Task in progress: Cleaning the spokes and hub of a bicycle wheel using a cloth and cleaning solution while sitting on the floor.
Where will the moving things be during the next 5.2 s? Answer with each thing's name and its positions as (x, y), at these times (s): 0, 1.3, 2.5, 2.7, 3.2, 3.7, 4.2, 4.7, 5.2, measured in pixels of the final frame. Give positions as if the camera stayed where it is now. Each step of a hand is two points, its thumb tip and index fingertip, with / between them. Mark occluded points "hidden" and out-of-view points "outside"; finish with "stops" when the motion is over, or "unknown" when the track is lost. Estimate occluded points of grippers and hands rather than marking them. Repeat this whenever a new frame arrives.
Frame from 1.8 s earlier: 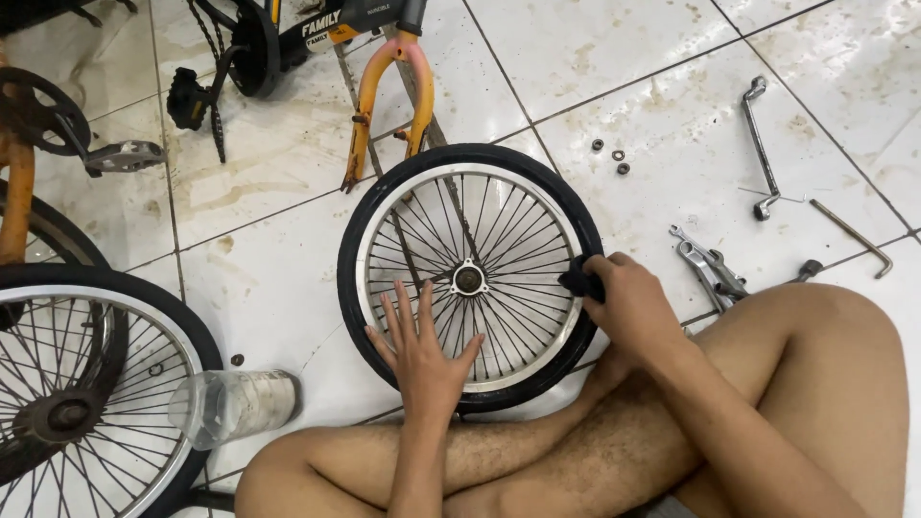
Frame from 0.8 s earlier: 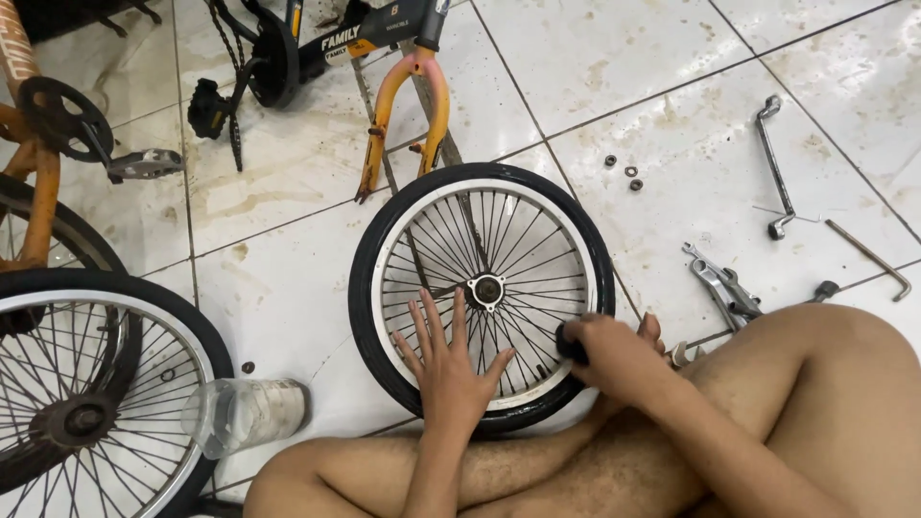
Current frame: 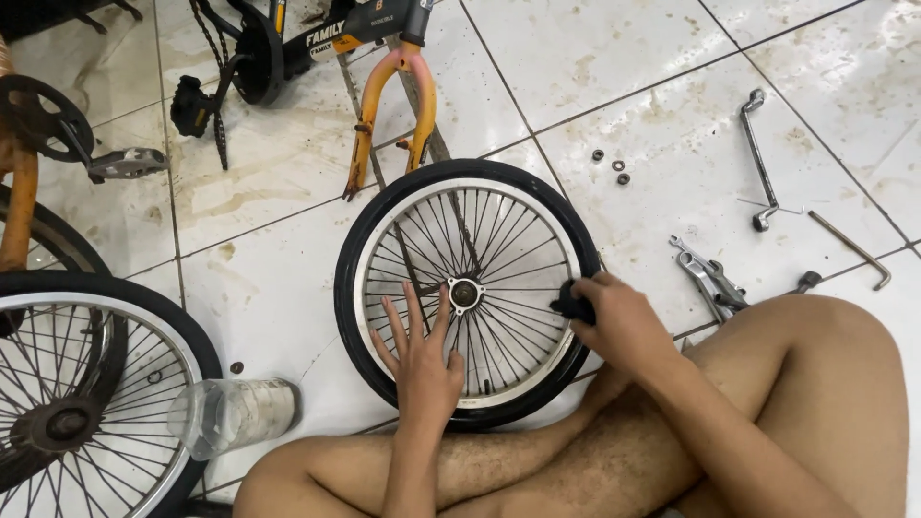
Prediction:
small bicycle wheel with white rim: (465, 294) (454, 291) (463, 296) (455, 298) (446, 299) (445, 303) (450, 297) stops
black cloth: (573, 302) (582, 297) (567, 327) (559, 334) (540, 351) (544, 360) (576, 308) (578, 301) (592, 292)
left hand: (447, 361)/(446, 289) (448, 349)/(432, 294) (440, 372)/(444, 299) (455, 359)/(445, 314) (488, 356)/(449, 320) (448, 369)/(418, 307) (465, 357)/(429, 303) (456, 364)/(432, 302) (440, 363)/(433, 301)
right hand: (580, 334)/(570, 304) (589, 324)/(579, 297) (572, 348)/(572, 319) (561, 360)/(559, 330) (541, 373)/(536, 349) (548, 374)/(541, 347) (577, 329)/(579, 306) (575, 325)/(576, 300) (577, 307)/(589, 283)

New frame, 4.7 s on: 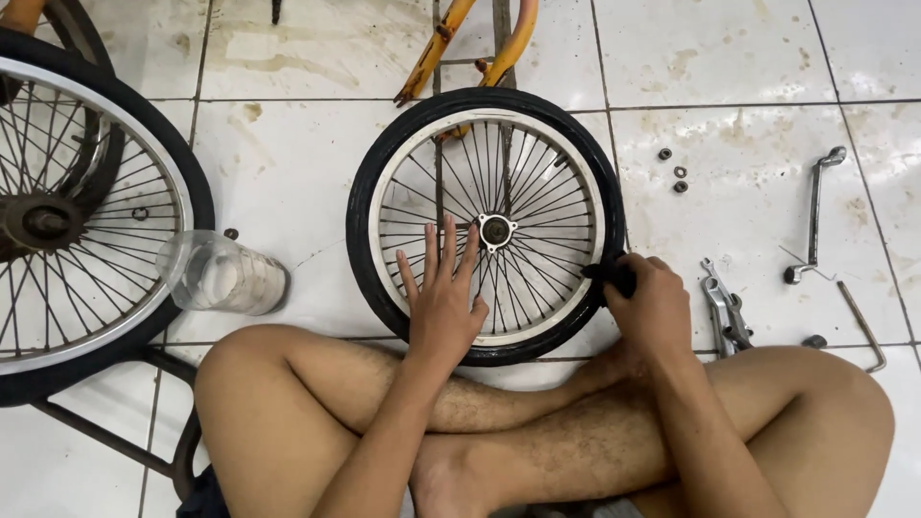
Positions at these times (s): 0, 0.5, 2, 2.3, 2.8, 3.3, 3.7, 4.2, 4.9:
small bicycle wheel with white rim: (491, 229) (494, 229) (485, 225) (490, 215) (486, 223) (505, 228) (502, 229) (501, 229) (507, 208)
black cloth: (612, 276) (631, 271) (620, 291) (623, 295) (628, 302) (634, 309) stops
dark navy cloth: (203, 498) (203, 498) (197, 480) (202, 493) (199, 496) (224, 422) (313, 353) (494, 309) (642, 236)
left hand: (474, 297)/(475, 226) (459, 291)/(476, 226) (223, 450)/(200, 428) (220, 473)/(212, 466) (147, 469)/(176, 460) (214, 351)/(243, 393) (302, 279)/(335, 312) (497, 293)/(483, 267) (495, 293)/(466, 238)
right hand: (603, 298)/(611, 274) (614, 280)/(631, 262) (615, 298)/(635, 245) (580, 300)/(587, 249) (545, 319)/(544, 290) (523, 315)/(542, 295) (527, 311)/(540, 295) (537, 298)/(543, 288) (623, 245)/(621, 212)

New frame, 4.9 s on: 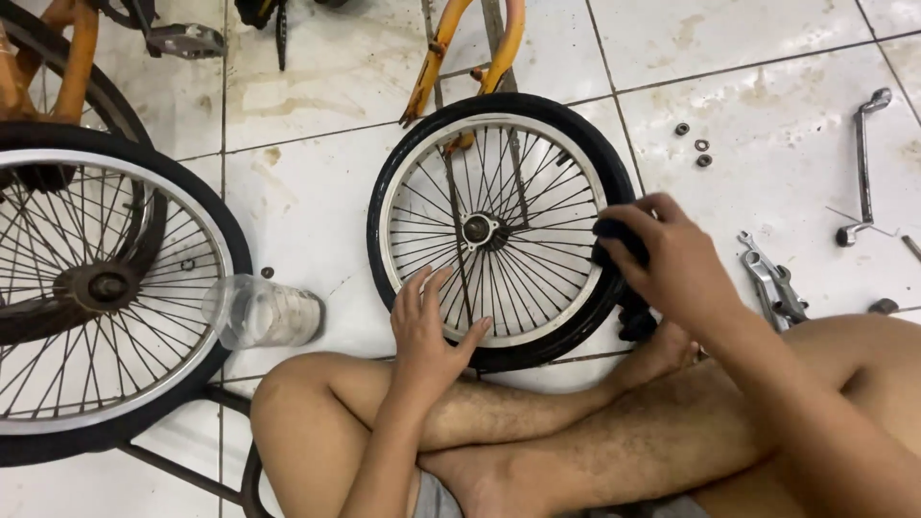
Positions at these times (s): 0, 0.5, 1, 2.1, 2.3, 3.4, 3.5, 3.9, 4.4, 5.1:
small bicycle wheel with white rim: (497, 230) (496, 242) (487, 249) (478, 241) (480, 241) (473, 241) (478, 240) (481, 241) (481, 237) (489, 240)
dark navy cloth: (619, 242) (629, 241) (589, 318) (593, 288) (576, 307) (603, 269) (585, 308) (577, 328) (602, 268) (597, 301)
left hand: (489, 317)/(453, 269) (491, 304)/(440, 240) (480, 317)/(436, 245) (518, 314)/(481, 287) (508, 316)/(468, 265) (510, 314)/(481, 276) (506, 315)/(475, 273) (478, 313)/(471, 266) (514, 306)/(483, 272) (482, 304)/(482, 274)
right hand: (607, 252)/(600, 220) (619, 258)/(617, 234) (596, 313)/(584, 290) (590, 293)/(583, 277) (587, 308)/(574, 292) (594, 291)/(589, 273) (587, 320)/(577, 302) (585, 322)/(575, 301) (596, 287)/(595, 263) (599, 302)/(595, 284)

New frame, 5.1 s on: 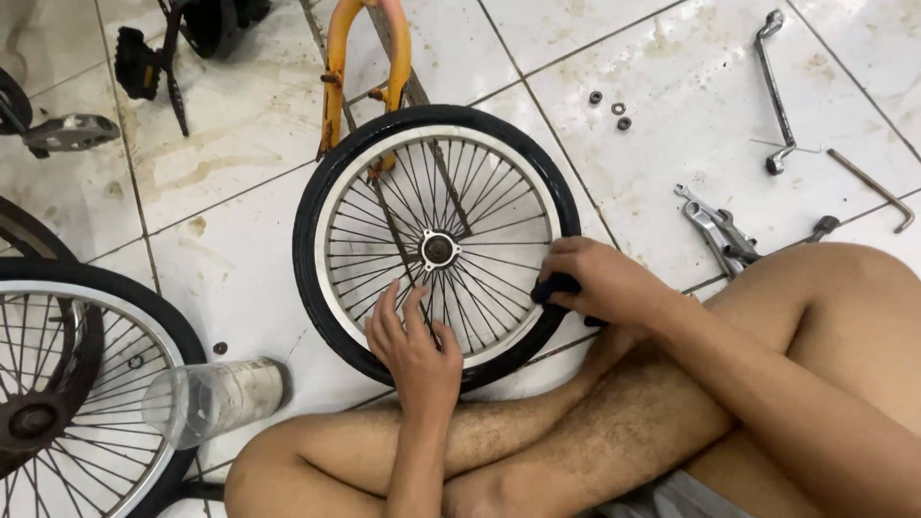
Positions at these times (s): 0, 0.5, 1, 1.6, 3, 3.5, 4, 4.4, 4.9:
dark navy cloth: (554, 288) (555, 254) (551, 292) (552, 273) (558, 302) (562, 279) (556, 264) (555, 289) (564, 262)
left hand: (438, 317)/(429, 287) (463, 314)/(431, 286) (444, 312)/(425, 282) (447, 318)/(413, 284) (448, 335)/(417, 279) (438, 336)/(415, 275) (444, 327)/(414, 284) (472, 319)/(412, 287) (430, 333)/(405, 271)
right hand: (556, 289)/(548, 270) (556, 276)/(543, 256) (547, 296)/(551, 279) (548, 280)/(542, 260) (564, 300)/(550, 285) (571, 288)/(559, 273) (570, 281)/(549, 266) (572, 290)/(550, 277) (577, 280)/(554, 264)

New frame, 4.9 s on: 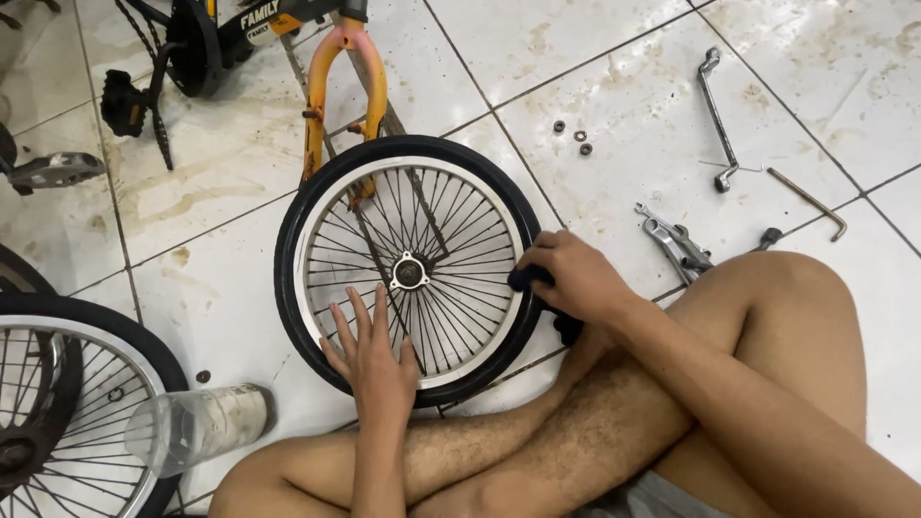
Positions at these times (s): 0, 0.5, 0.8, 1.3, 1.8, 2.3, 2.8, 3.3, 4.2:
dark navy cloth: (530, 276) (523, 306) (527, 301) (530, 274) (525, 311) (540, 253) (530, 275) (530, 257) (541, 252)
left hand: (404, 348)/(379, 288) (458, 324)/(384, 290) (463, 327)/(381, 290) (439, 343)/(380, 280) (411, 353)/(389, 284) (416, 340)/(385, 295) (449, 329)/(413, 311) (456, 337)/(383, 298) (438, 349)/(384, 294)
right hand: (541, 293)/(520, 278) (537, 318)/(520, 303) (534, 307)/(518, 294) (534, 293)/(527, 275) (524, 319)/(520, 306) (539, 273)/(535, 261) (535, 284)/(528, 268) (537, 273)/(532, 257) (547, 267)/(546, 252)

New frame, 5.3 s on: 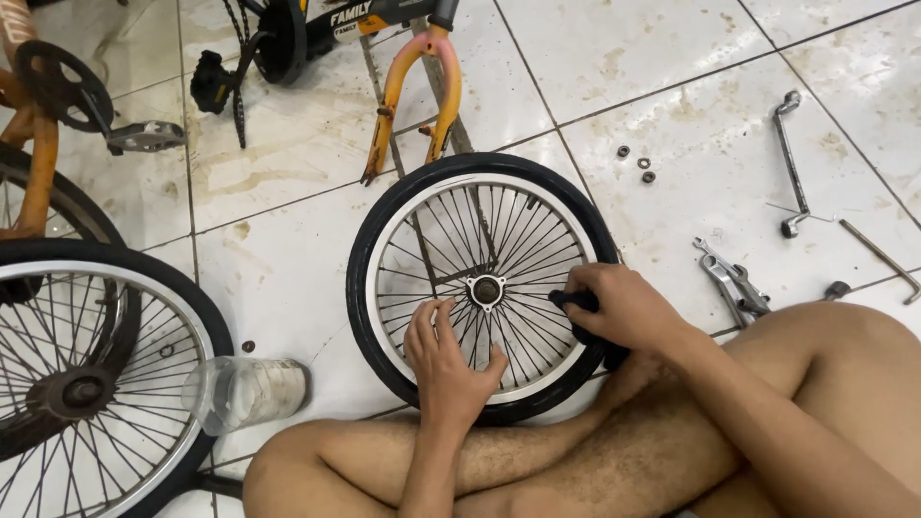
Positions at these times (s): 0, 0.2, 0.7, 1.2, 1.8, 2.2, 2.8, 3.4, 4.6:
dark navy cloth: (578, 305) (563, 306) (495, 311) (491, 316) (496, 321) (506, 319) (499, 308) (494, 329) (503, 309)
left hand: (494, 349)/(451, 303) (440, 320)/(430, 304) (414, 327)/(369, 307) (483, 342)/(430, 301) (488, 346)/(445, 306) (489, 347)/(445, 306) (492, 348)/(451, 305) (489, 349)/(453, 305) (498, 350)/(455, 303)
right hand: (579, 314)/(574, 300) (559, 314)/(552, 293) (499, 315)/(486, 304) (493, 335)/(481, 323) (494, 334)/(482, 315) (497, 317)/(488, 301) (509, 319)/(490, 306) (494, 343)/(479, 320) (510, 308)/(493, 302)

